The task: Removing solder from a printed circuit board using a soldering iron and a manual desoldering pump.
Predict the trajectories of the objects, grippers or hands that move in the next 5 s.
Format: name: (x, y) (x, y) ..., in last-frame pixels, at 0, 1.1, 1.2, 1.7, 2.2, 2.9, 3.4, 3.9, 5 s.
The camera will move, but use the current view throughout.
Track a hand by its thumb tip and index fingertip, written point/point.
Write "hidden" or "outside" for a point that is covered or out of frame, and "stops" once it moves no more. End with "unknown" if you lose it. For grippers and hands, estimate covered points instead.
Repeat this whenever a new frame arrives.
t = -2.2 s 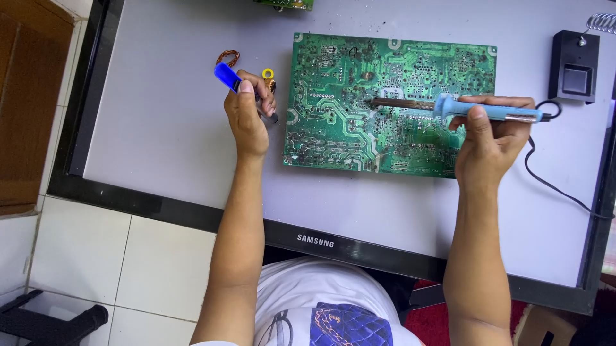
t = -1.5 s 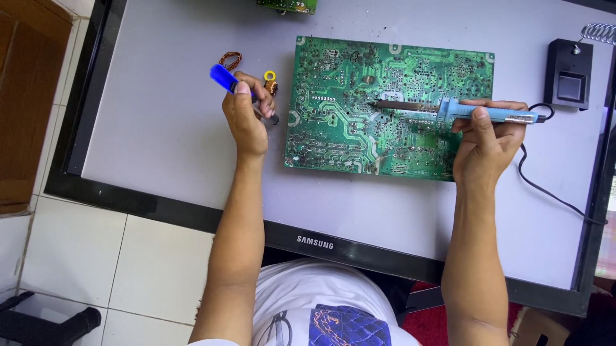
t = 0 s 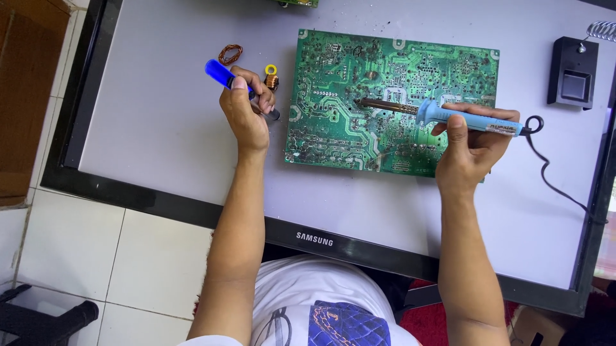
left hand: (241, 80)/(257, 93) (245, 83)/(260, 95) (247, 83)/(261, 95) (249, 84)/(263, 96) (247, 84)/(262, 96) (251, 83)/(265, 97) stops
right hand: (458, 115)/(477, 112) (462, 110)/(471, 112) (459, 109)/(470, 112) (463, 113)/(477, 115) (461, 109)/(471, 112) (462, 109)/(478, 111) (468, 107)/(484, 110) (471, 107)/(485, 111) (455, 104)/(465, 105)

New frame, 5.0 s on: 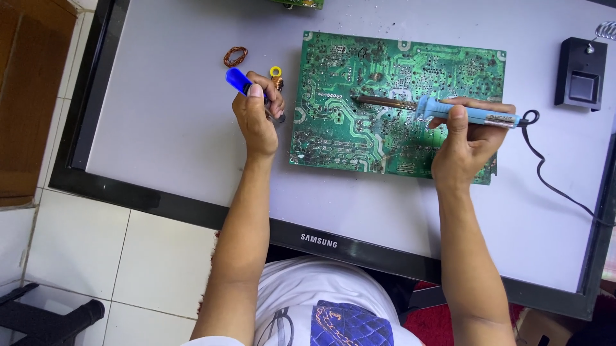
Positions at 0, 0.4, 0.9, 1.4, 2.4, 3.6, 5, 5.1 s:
light blue soldering iron: (437, 110) (439, 110) (444, 109) (439, 112) (444, 111) (441, 111) (460, 114) (461, 113)
blue desoldering pump: (253, 94) (253, 94) (253, 95) (253, 95) (252, 94) (259, 93) (266, 94) (270, 92)
left hand: (258, 86)/(271, 100) (257, 87)/(271, 100) (257, 86)/(271, 100) (257, 87)/(272, 101) (256, 86)/(271, 100) (262, 83)/(276, 93) (258, 71)/(282, 102) (269, 74)/(299, 94)
right hand: (460, 106)/(471, 107) (464, 105)/(474, 107) (468, 104)/(477, 107) (464, 106)/(472, 109) (469, 104)/(478, 107) (466, 106)/(477, 108) (490, 103)/(495, 107) (492, 103)/(497, 106)

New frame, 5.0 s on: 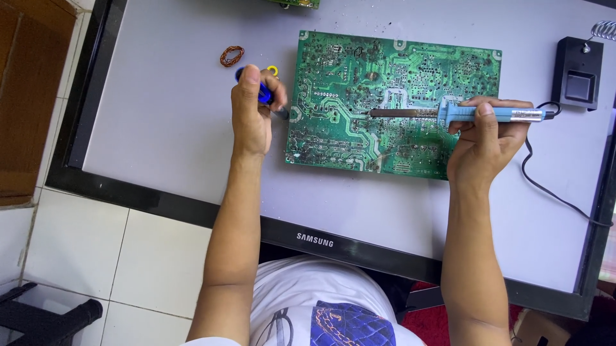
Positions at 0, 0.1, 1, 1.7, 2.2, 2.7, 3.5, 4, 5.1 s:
light blue soldering iron: (456, 113) (457, 113) (424, 112) (426, 110) (424, 112) (422, 109) stops
left hand: (254, 71)/(278, 102) (265, 74)/(296, 94) (264, 87)/(274, 103) (260, 88)/(273, 103) (261, 88)/(274, 103) (263, 88)/(275, 105) stops
right hand: (485, 103)/(491, 107) (488, 103)/(493, 106) (449, 105)/(462, 106) (451, 103)/(464, 105) (450, 106)/(465, 106) (446, 102)/(462, 102) (446, 98)/(460, 99) stops

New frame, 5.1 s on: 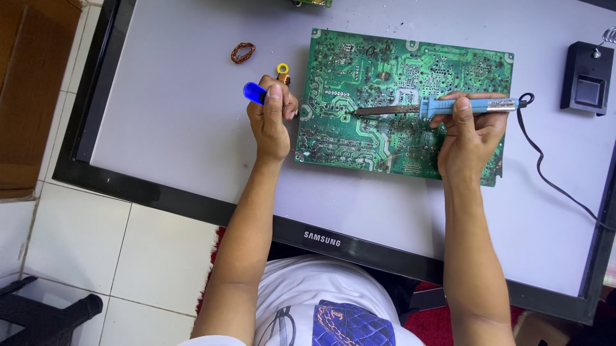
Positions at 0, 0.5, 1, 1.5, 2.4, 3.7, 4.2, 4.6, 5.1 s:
light blue soldering iron: (437, 108) (435, 108) (437, 108) (436, 109) (431, 129) (435, 117) (432, 112) stops
right hand: (463, 98)/(474, 102) (461, 99)/(472, 101) (463, 99)/(474, 102) (462, 99)/(472, 103) (434, 127)/(461, 127) (452, 112)/(473, 111) (454, 103)/(469, 106) (455, 99)/(469, 104) (457, 97)/(469, 106)

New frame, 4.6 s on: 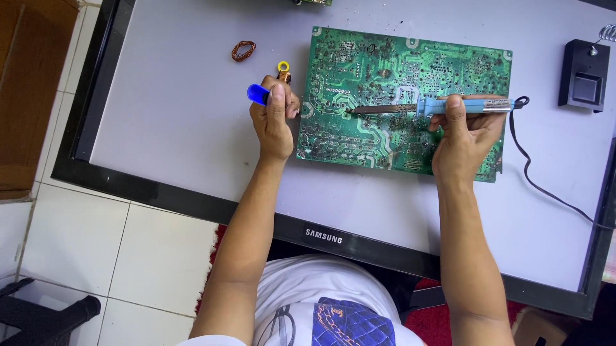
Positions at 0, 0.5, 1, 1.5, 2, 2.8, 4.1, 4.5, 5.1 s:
light blue soldering iron: (434, 107) (433, 107) (432, 107) (434, 106) (435, 106) (456, 103) (433, 107) (433, 109) (439, 109)
blue desoldering pump: (271, 100) (272, 100) (251, 91) (301, 72) (313, 74) (344, 76) (277, 82) (271, 82) (264, 84)
left hand: (279, 89)/(288, 106) (279, 89)/(287, 107) (243, 73)/(263, 83) (308, 52)/(319, 64) (322, 54)/(329, 66) (386, 90)/(365, 70) (284, 72)/(302, 83) (280, 74)/(292, 81) (269, 73)/(283, 84)
right hand: (456, 97)/(470, 102) (458, 94)/(470, 103) (458, 93)/(466, 100) (458, 94)/(469, 103) (460, 93)/(469, 102) (484, 94)/(490, 103) (451, 97)/(465, 96) (453, 108)/(471, 103) (461, 103)/(475, 102)

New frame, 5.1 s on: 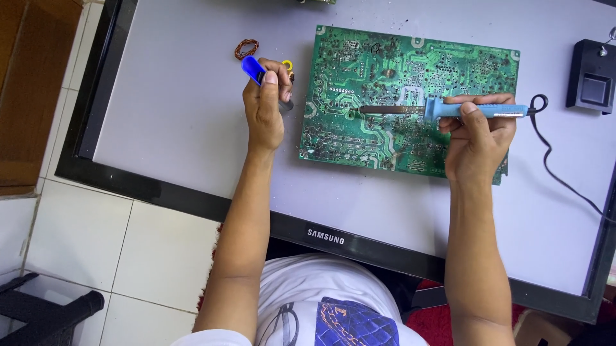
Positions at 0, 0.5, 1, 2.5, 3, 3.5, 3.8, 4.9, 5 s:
light blue soldering iron: (444, 110) (442, 111) (443, 112) (438, 113) (437, 118) (436, 125) (441, 119) (462, 116) (474, 115)
blue desoldering pump: (267, 84) (251, 82) (246, 86) (255, 81) (265, 80) (256, 83) (296, 77) (345, 65) (354, 58)
left hand: (271, 73)/(286, 84) (252, 73)/(266, 87) (208, 73)/(258, 90) (251, 70)/(271, 89) (273, 71)/(288, 75) (262, 71)/(270, 83) (307, 68)/(317, 78) (363, 61)/(369, 64) (382, 77)/(374, 46)
right hand: (466, 104)/(481, 103) (464, 105)/(480, 105) (462, 107)/(478, 106) (442, 109)/(463, 101) (439, 117)/(458, 110) (433, 128)/(454, 121) (445, 120)/(459, 114) (471, 111)/(487, 107) (485, 111)/(500, 108)

